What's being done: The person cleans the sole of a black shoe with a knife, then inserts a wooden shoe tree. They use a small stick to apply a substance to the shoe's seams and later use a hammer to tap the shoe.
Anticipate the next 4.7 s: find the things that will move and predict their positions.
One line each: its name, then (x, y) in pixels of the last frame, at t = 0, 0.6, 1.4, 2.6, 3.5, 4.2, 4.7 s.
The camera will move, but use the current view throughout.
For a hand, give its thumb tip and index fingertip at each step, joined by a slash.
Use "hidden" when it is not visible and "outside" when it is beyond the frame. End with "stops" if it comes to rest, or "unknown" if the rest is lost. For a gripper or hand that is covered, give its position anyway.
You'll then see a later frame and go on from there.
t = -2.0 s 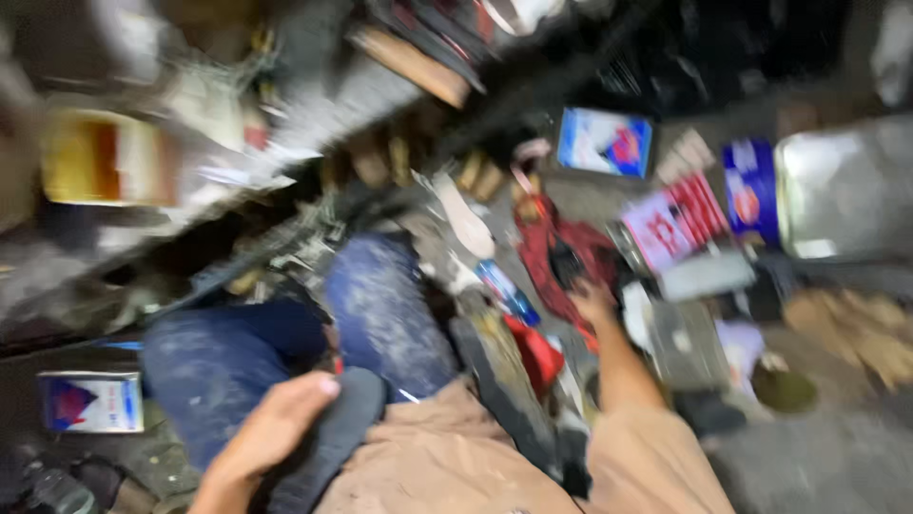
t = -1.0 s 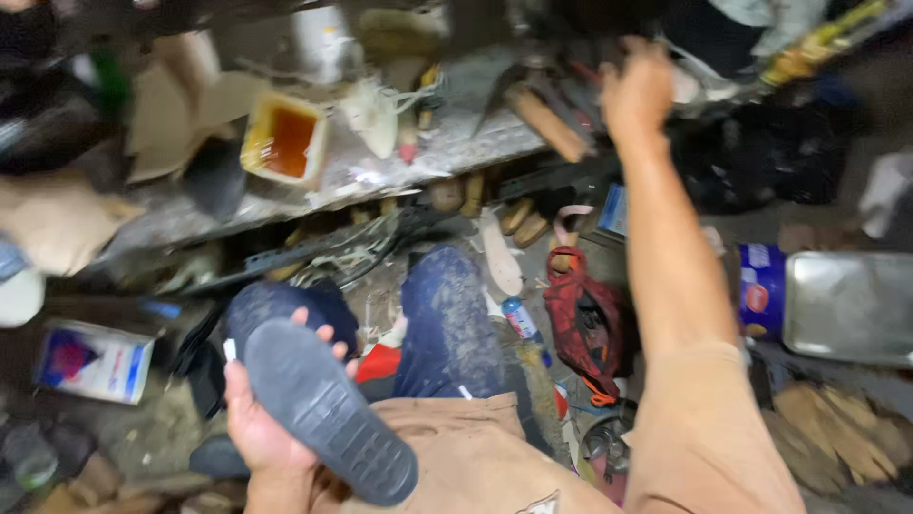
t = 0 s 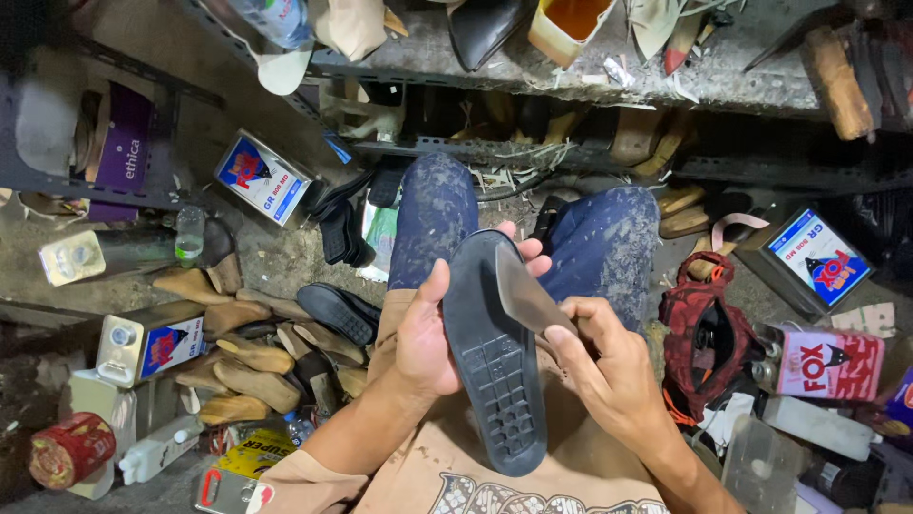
black rubber shoe sole: (494, 353) (490, 387) (487, 412) (432, 312) (508, 423) (473, 341) (483, 361)
wide-bladed steel knife: (531, 303) (537, 305) (547, 357) (618, 292) (597, 257) (642, 256) (532, 293)
left hand: (443, 267)/(511, 237) (449, 290)/(529, 264) (446, 299)/(526, 274) (358, 220)/(423, 194) (537, 405)/(530, 309) (409, 252)/(490, 220) (420, 269)/(483, 231)
right hand: (558, 337)/(561, 327) (559, 344)/(561, 337) (572, 381)/(578, 369) (633, 329)/(628, 333) (578, 319)/(603, 273) (620, 319)/(643, 280) (562, 348)/(560, 310)

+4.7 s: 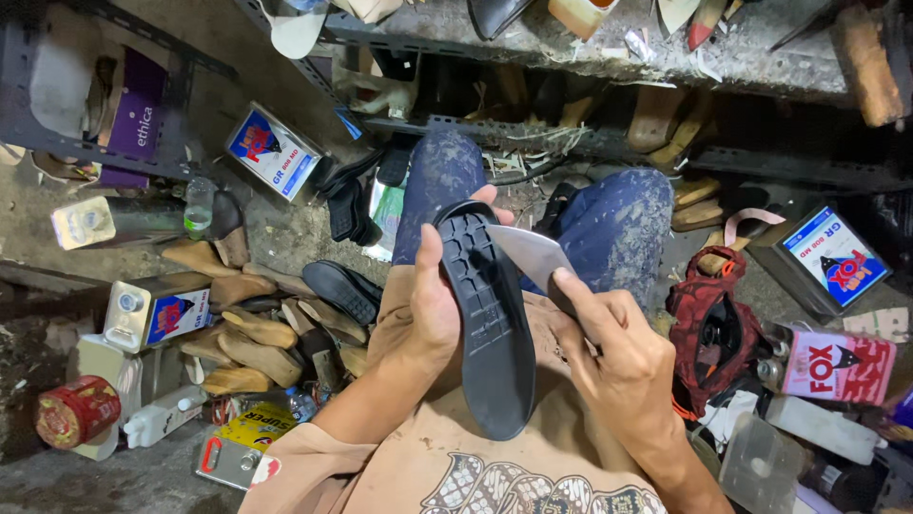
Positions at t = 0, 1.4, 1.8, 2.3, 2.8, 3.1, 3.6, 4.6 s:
black rubber shoe sole: (486, 317) (504, 328) (502, 347) (426, 278) (366, 205) (488, 309) (457, 333) (457, 333)
wide-bladed steel knife: (539, 264) (505, 221) (484, 184) (869, 64) (820, 26) stops
red camouflage bag: (710, 336) (710, 336) (710, 336) (710, 336) (710, 336) (730, 331) (759, 342) (599, 208)
left hand: (427, 232)/(493, 199) (451, 236)/(499, 209) (468, 252)/(504, 221) (354, 250)/(396, 169) (390, 171)/(407, 214) (535, 282)/(543, 262) (548, 217)/(555, 191) (579, 271)/(591, 230)
right hand: (567, 322)/(567, 281) (515, 257)/(516, 245) (511, 255)/(513, 223) (808, 129)/(838, 104) (749, 86)/(806, 54) (724, 354)/(740, 345) (811, 383)/(812, 373) (719, 175)/(690, 181)

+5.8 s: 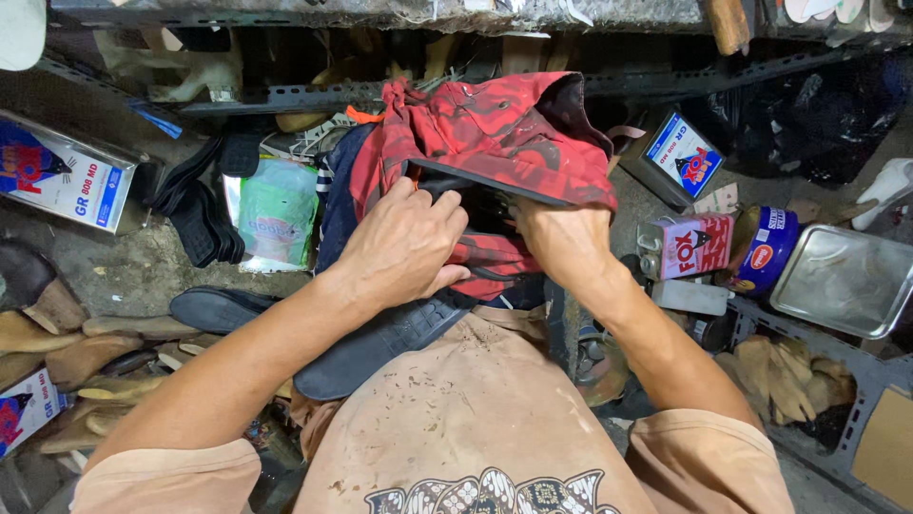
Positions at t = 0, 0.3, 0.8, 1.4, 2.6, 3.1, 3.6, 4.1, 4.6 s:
black rubber shoe sole: (378, 350) (378, 350) (378, 350) (378, 350) (292, 343) (192, 338) (184, 347) (210, 390) (159, 480)
red camouflage bag: (482, 178) (488, 179) (478, 181) (443, 193) hidden hidden hidden (583, 252) (583, 252)
black leather shoe on wooden last: hidden hidden hidden hidden hidden hidden hidden (417, 266) (621, 225)
left hand: (462, 286)/(453, 228) (467, 289)/(471, 220) (432, 240)/(426, 182) (347, 266)/(327, 220) (199, 316)/(288, 262) (88, 364)/(157, 276) (87, 374)/(151, 293) (73, 415)/(137, 322) outside/(70, 407)
right hand: (512, 204)/(513, 185) (525, 232)/(529, 225) (617, 296)/(602, 284) (508, 305)/(581, 193) (591, 211)/(596, 227) unknown

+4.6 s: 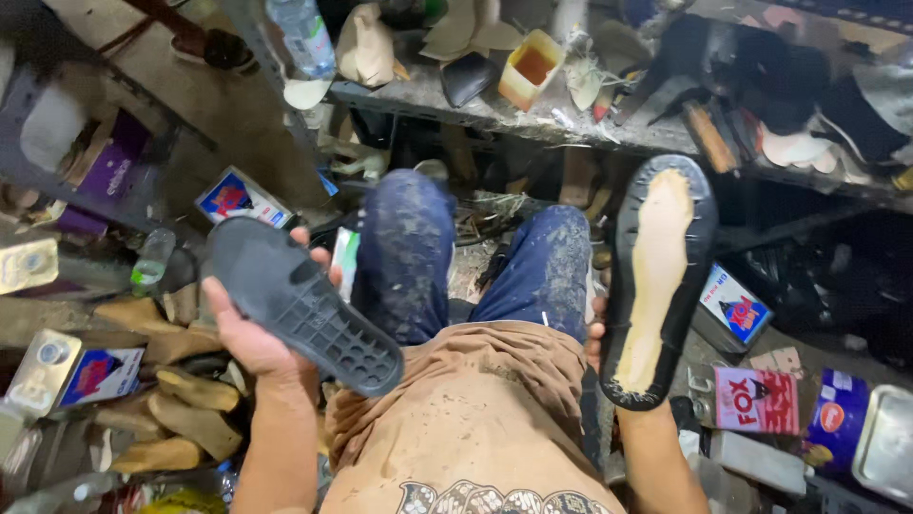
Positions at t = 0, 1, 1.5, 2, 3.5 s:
black rubber shoe sole: (300, 304) (415, 268) (422, 278) hidden hidden
black leather shoe on wooden last: (656, 281) (432, 237) (451, 255) (465, 266) (381, 260)
left hand: (212, 281)/(281, 239) (416, 235)/(385, 153) (435, 253)/(400, 157) (453, 269)/(417, 168) (333, 211)/(376, 166)
right hand: (668, 347)/(601, 299) (458, 307)/(481, 255) (474, 323)/(492, 267) (489, 333)/(502, 271) (468, 326)/(438, 291)

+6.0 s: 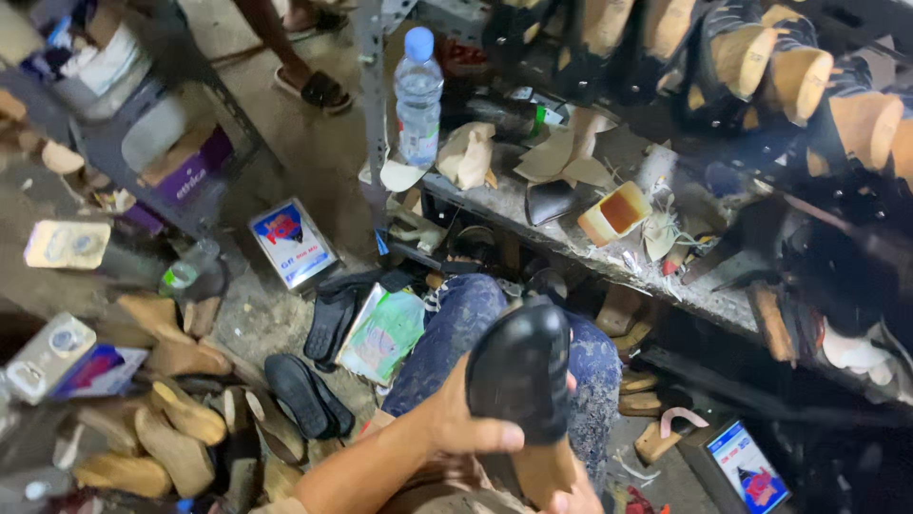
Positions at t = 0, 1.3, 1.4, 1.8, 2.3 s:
black rubber shoe sole: hidden (497, 370) (480, 352) (498, 346) (495, 347)
black leather shoe on wooden last: (525, 400) (533, 366) (534, 364) (548, 361) (561, 356)
left hand: (520, 448)/(547, 335) (517, 392)/(554, 389) (517, 393)/(554, 390) (533, 394)/(571, 387) (556, 379)/(583, 378)

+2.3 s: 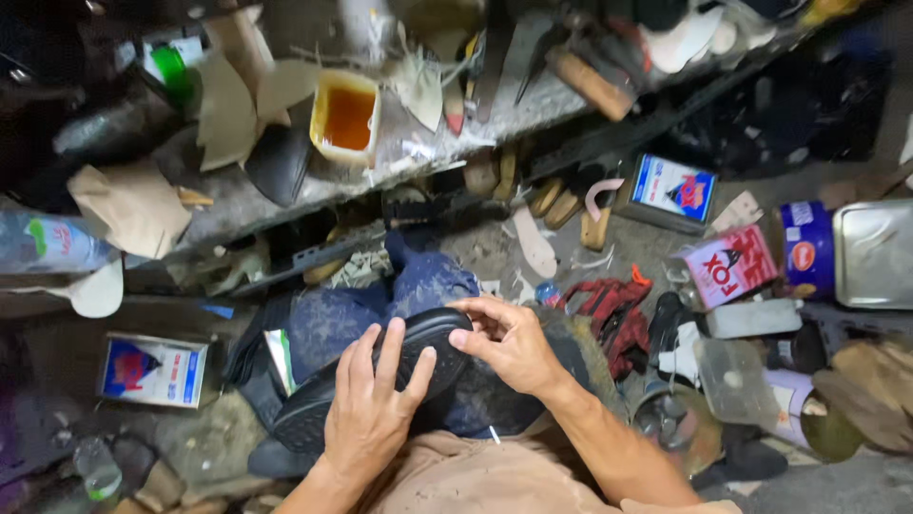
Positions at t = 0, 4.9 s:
right hand: (453, 342)/(448, 315) outside

